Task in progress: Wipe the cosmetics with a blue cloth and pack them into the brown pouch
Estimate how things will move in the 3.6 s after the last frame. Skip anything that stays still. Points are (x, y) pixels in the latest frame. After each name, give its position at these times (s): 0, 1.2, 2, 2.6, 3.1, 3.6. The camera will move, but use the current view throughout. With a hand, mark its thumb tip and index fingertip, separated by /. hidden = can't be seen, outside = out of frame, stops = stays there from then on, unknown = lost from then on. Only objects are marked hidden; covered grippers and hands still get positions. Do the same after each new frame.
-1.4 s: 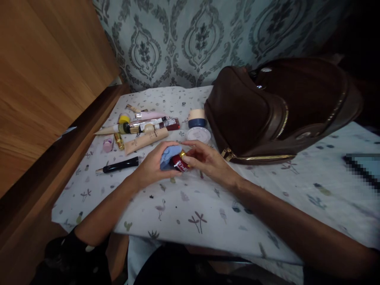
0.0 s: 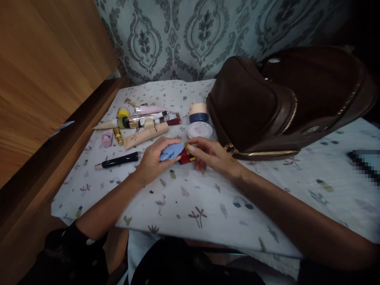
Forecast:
blue cloth: (172, 151) (183, 158) (169, 156) (161, 156) (163, 145) (167, 147)
red jar with gold lid: (186, 155) (194, 142) (189, 142) (185, 153) (195, 145) (317, 97)
left hand: (180, 157)/(181, 143) (180, 163)/(198, 157) (176, 151)/(175, 149) (166, 155)/(171, 143) (176, 137)/(180, 125) (260, 130)/(262, 116)
right hand: (185, 148)/(184, 148) (200, 129)/(194, 144) (196, 140)/(190, 133) (187, 159)/(180, 141) (200, 148)/(193, 129) outside/(346, 55)

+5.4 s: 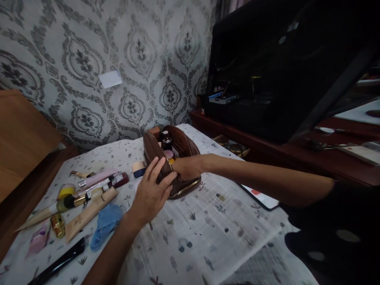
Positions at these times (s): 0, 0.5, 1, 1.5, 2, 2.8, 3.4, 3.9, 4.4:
round pink powder jar: (141, 185) (141, 185) (141, 185) (141, 185) (141, 185) (141, 185) (139, 200) stops
left hand: (167, 183)/(175, 173) (168, 183)/(176, 174) (167, 183)/(175, 174) (168, 183)/(175, 173) (167, 184)/(175, 173) (141, 200)/(132, 183) (128, 194)/(130, 189) (121, 196)/(117, 184) (105, 183)/(107, 181)

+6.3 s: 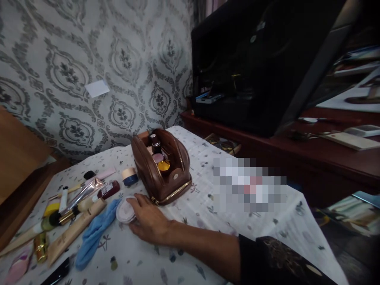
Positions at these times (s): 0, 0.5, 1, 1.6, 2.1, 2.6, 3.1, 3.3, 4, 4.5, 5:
blue cloth: (97, 232) (97, 232) (117, 211) (112, 207) (120, 223) (125, 222) (120, 216) (113, 216) (123, 221) (113, 214) (103, 213)
round pink powder jar: (126, 211) (126, 210) (127, 207) (125, 209) (127, 212) (129, 216) (123, 217) (118, 223) (127, 221) (120, 225) (112, 222)
right hand: (130, 226)/(125, 202) (130, 227)/(125, 202) (132, 221)/(126, 193) (126, 219)/(124, 195) (130, 228)/(121, 194) (120, 244)/(122, 197) (115, 234)/(116, 203) (116, 238)/(113, 204) (121, 241)/(120, 199) (116, 247)/(117, 207) (110, 241)/(119, 211)

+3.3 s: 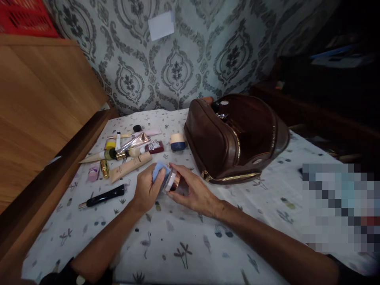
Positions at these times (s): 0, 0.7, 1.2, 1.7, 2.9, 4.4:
blue cloth: (160, 172) (168, 181) (159, 172) (149, 169) (162, 174) (160, 180)
left hand: (163, 169)/(166, 175) (177, 183)/(179, 170) (164, 169)/(165, 172) (155, 163)/(160, 164) (168, 172)/(169, 160) (162, 175)/(166, 174)
right hand: (169, 193)/(168, 163) (169, 196)/(171, 160) (166, 199)/(168, 167) (165, 193)/(173, 171) (168, 198)/(168, 168) (177, 173)/(170, 171)

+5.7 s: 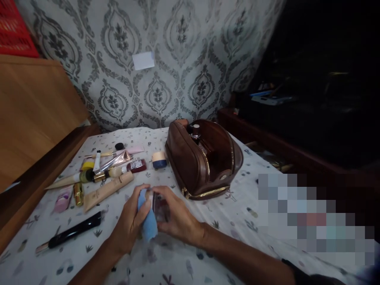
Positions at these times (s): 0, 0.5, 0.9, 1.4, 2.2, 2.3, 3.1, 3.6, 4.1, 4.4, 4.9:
blue cloth: (147, 216) (151, 209) (151, 206) (142, 205) (140, 205) (140, 206) (127, 209) (125, 206) (125, 200) (148, 204) (146, 201)
round pink powder jar: (158, 207) (158, 208) (157, 195) (155, 194) (154, 197) (154, 198) (157, 196) (151, 195) (151, 204) (157, 195) (159, 192)
left hand: (149, 197)/(150, 187) (149, 195)/(149, 189) (151, 199)/(148, 181) (156, 216)/(153, 180) (157, 220)/(152, 179) (156, 219)/(151, 179) (155, 214)/(149, 179) (149, 206)/(145, 177) (140, 189)/(142, 180) (158, 212)/(149, 180) (146, 204)/(149, 186)
right hand: (151, 224)/(150, 191) (151, 230)/(148, 190) (153, 211)/(156, 179) (153, 206)/(151, 181) (155, 195)/(149, 189) (157, 193)/(149, 190) (157, 192)/(155, 196) (152, 194)/(148, 192) (146, 220)/(147, 193) (160, 196)/(153, 193) (162, 197)/(155, 187)

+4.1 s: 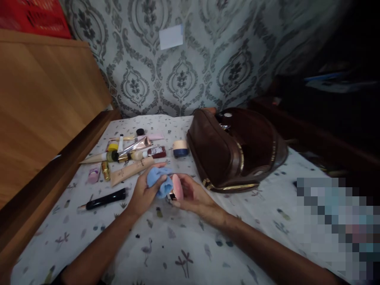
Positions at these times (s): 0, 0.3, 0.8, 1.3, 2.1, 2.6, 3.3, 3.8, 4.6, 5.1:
blue cloth: (160, 181) (177, 189) (173, 186) (160, 185) (155, 193) stops
round pink powder jar: (176, 189) (182, 181) (184, 179) (179, 184) (185, 184) (210, 177) (251, 162) (268, 135) hidden hidden
left hand: (166, 174)/(165, 166) (180, 197)/(171, 167) (167, 188)/(171, 172) (150, 187)/(155, 180) (161, 169)/(165, 161) (202, 170)/(212, 157) (243, 143)/(240, 136) (246, 173)/(249, 158) (235, 184)/(247, 177) (233, 183)/(247, 177)
right hand: (172, 203)/(170, 178) (187, 183)/(177, 180) (189, 184)/(178, 174) (180, 197)/(177, 174) (182, 201)/(183, 167) (220, 192)/(206, 163) (263, 154)/(254, 158) (276, 129)/(275, 127) (243, 151)/(239, 150) (248, 156)/(243, 154)

